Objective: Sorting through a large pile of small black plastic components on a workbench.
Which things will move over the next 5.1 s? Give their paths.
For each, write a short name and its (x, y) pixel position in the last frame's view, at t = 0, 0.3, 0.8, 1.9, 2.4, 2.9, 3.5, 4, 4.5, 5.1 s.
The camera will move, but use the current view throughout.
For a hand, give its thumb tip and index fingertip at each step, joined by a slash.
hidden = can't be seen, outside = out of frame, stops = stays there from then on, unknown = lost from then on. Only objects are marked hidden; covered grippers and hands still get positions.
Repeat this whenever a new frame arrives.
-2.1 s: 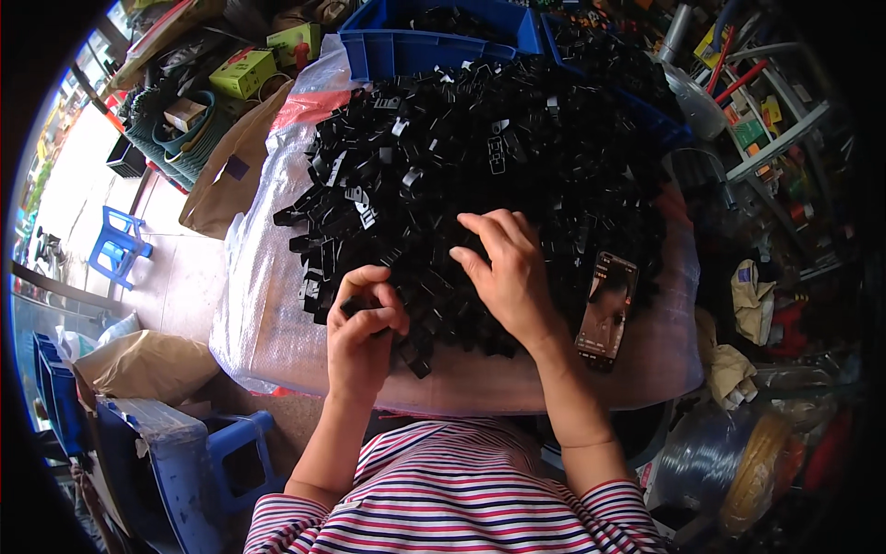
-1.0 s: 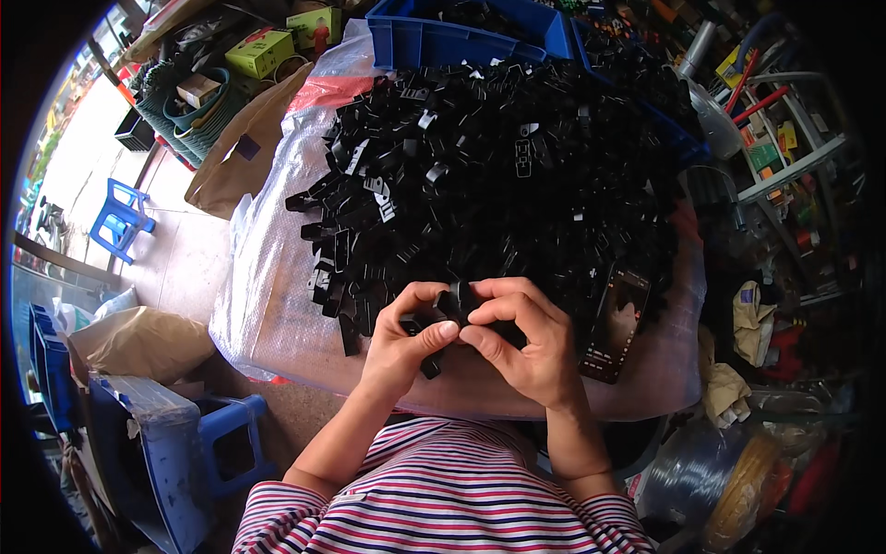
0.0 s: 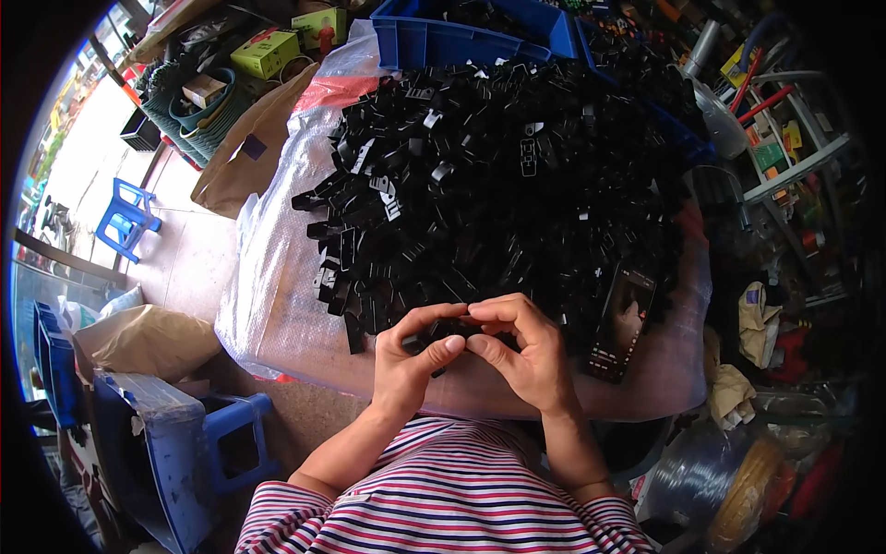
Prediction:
stack of black plastic clips: (443, 332) (417, 313) (456, 329) (442, 318) (443, 326) (443, 334) (426, 0) hidden hidden hidden
left hand: (461, 338)/(457, 304) (426, 330)/(425, 287) (441, 322)/(463, 290) (452, 334)/(454, 299) (460, 342)/(455, 303) (460, 343)/(438, 310) outside (450, 198)/(451, 167) (424, 191)/(451, 168) (438, 259)/(445, 234)
right hand: (464, 348)/(473, 316) (523, 267)/(538, 234) (475, 356)/(485, 338) (486, 333)/(496, 294) (475, 345)/(487, 308) (458, 355)/(468, 320) (579, 231)/(571, 203) (536, 177)/(511, 153) (459, 291)/(482, 258) (486, 310)/(495, 274)

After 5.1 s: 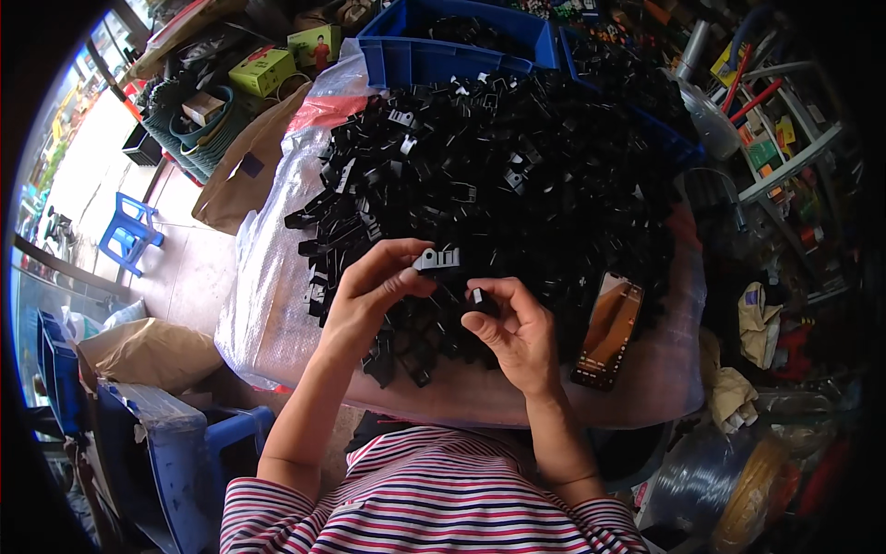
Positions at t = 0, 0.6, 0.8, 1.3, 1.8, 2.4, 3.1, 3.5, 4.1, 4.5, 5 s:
stack of black plastic clips: (438, 259) (447, 301) (443, 305) (462, 312) (444, 321) (396, 271) (402, 312) (401, 311) (421, 315) (362, 239) (414, 262)
black plastic clip: (478, 299) (497, 296) (504, 297) (482, 315) hidden hidden hidden hidden hidden hidden hidden
black plastic clip: hidden hidden hidden hidden hidden (531, 224) (444, 304) (450, 309) hidden hidden hidden
left hand: (418, 272)/(425, 249) (446, 321)/(444, 281) (449, 321)/(447, 289) (459, 331)/(459, 298) (444, 327)/(447, 289) (411, 272)/(402, 235) (435, 321)/(433, 281) (430, 318)/(416, 281) (435, 322)/(438, 286) (381, 244)/(377, 215) (433, 274)/(424, 248)
right hand: (464, 321)/(475, 285) (478, 315)/(490, 281) (487, 312)/(499, 268) (467, 336)/(477, 298) (453, 344)/(461, 313) (524, 229)/(525, 205) (452, 325)/(461, 292) (445, 322)/(455, 293) (446, 329)/(455, 310) (547, 218)/(551, 197) (574, 243)/(569, 226)

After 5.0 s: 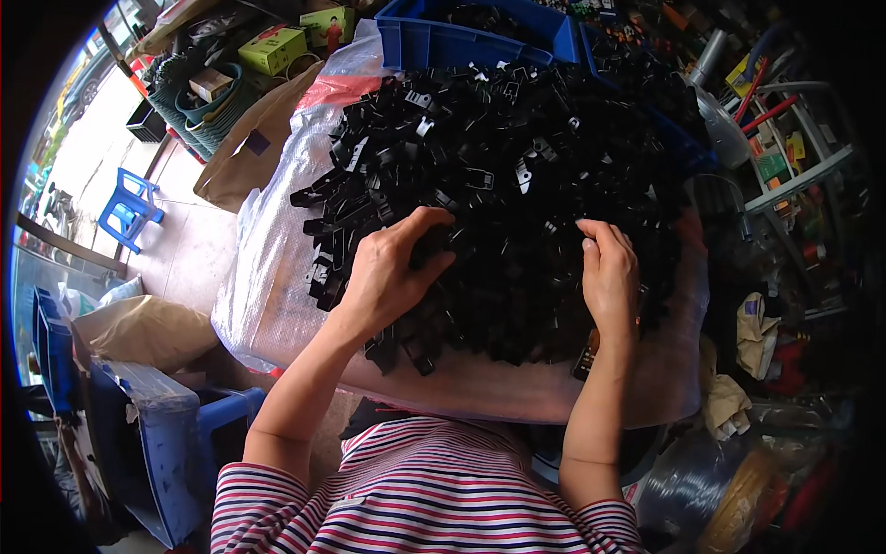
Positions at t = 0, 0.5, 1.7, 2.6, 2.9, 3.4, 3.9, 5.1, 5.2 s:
stack of black plastic clips: (429, 247) (484, 370) (426, 317) (471, 339) (471, 325) (466, 313) (474, 311) outside hidden
black plastic clip: hidden (555, 227) (552, 273) (544, 344) (514, 346) (517, 316) (491, 318) hidden hidden
left hand: (448, 261)/(441, 232) (490, 375)/(499, 359) (463, 327)/(446, 318) (476, 333)/(488, 320) (494, 336)/(491, 296) (477, 311)/(487, 292) (482, 321)/(477, 289) outside outside
right hand: (590, 240)/(585, 222) (555, 242)/(564, 230) (561, 284)/(563, 264) (527, 354)/(546, 319) (495, 350)/(518, 319) (508, 331)/(528, 296) (483, 331)/(494, 295) (570, 269)/(575, 246) (574, 268)/(579, 242)

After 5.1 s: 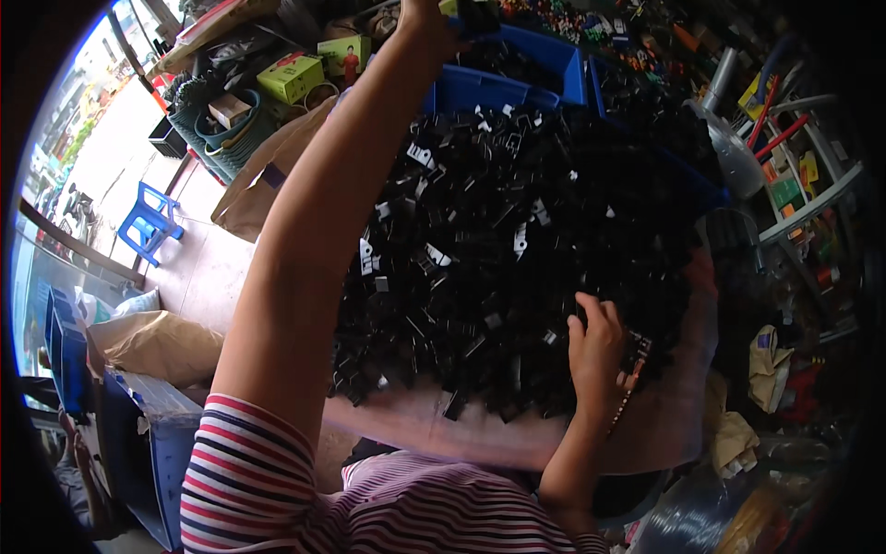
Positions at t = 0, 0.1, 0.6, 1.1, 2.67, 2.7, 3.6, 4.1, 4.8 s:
stack of black plastic clips: hidden hidden hidden (466, 401) (452, 376) (450, 375) (438, 385) (430, 389) (429, 380)
black plastic clip: hidden hidden (511, 363) (480, 405) hidden hidden hidden hidden hidden
left hand: outside/(456, 1) outside/(482, 5) (453, 402)/(458, 379) (467, 418)/(475, 377) (464, 389)/(465, 353) (463, 387)/(464, 350) (447, 392)/(453, 354) (434, 404)/(443, 350) (424, 396)/(436, 351)
right hand: (574, 320)/(580, 297) (578, 318)/(584, 293) (509, 380)/(522, 343) (467, 426)/(482, 391) (541, 298)/(561, 279) (552, 279)/(575, 264) (448, 394)/(471, 360) (552, 345)/(565, 324) (560, 380)/(559, 368)

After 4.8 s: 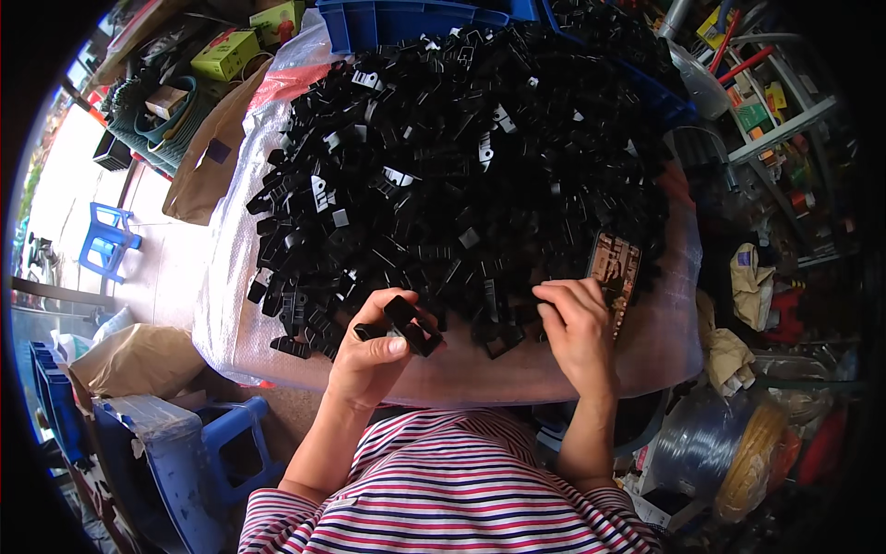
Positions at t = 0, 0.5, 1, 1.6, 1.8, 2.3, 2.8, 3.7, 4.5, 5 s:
stack of black plastic clips: (404, 325) (418, 330) (430, 337) (420, 338) (424, 347) (373, 321) outside hidden hidden hidden
black plastic clip: hidden (513, 310) (466, 336) (456, 341) hidden hidden hidden hidden hidden hidden
left hand: (401, 344)/(405, 292) (433, 352)/(430, 303) (442, 357)/(437, 311) (441, 357)/(437, 311) (443, 366)/(439, 321) (353, 310)/(365, 277) outside (428, 368)/(418, 322) (433, 356)/(431, 305) (435, 364)/(438, 314)
right hand: (548, 305)/(545, 290) (511, 329)/(522, 294) (453, 361)/(466, 319) (444, 362)/(454, 327) (435, 370)/(454, 310) (505, 283)/(511, 244) (503, 284)/(515, 248) (452, 369)/(457, 330) (521, 277)/(527, 251) (449, 365)/(448, 335)

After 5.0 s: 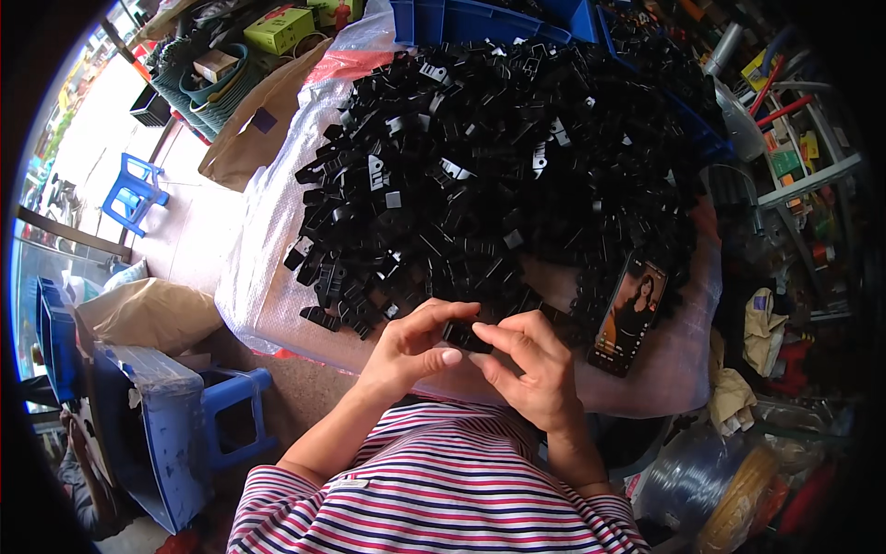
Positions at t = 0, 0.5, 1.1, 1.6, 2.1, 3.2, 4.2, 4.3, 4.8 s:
stack of black plastic clips: (458, 335) (431, 344) (443, 336) (464, 362) (437, 333) (441, 336) (428, 329) (426, 329) (430, 321)
left hand: (464, 353)/(473, 307) (446, 361)/(453, 320) (456, 352)/(462, 312) (475, 375)/(476, 345) (445, 345)/(444, 317) (454, 356)/(456, 303) (434, 347)/(446, 298) (429, 348)/(441, 310) (433, 340)/(446, 297)
right hand: (476, 357)/(481, 327) (448, 381)/(455, 347) (479, 358)/(482, 340) (514, 336)/(518, 322) (561, 304)/(557, 290) (465, 355)/(473, 328) (448, 364)/(455, 323) (459, 359)/(473, 309) (562, 250)/(576, 228)

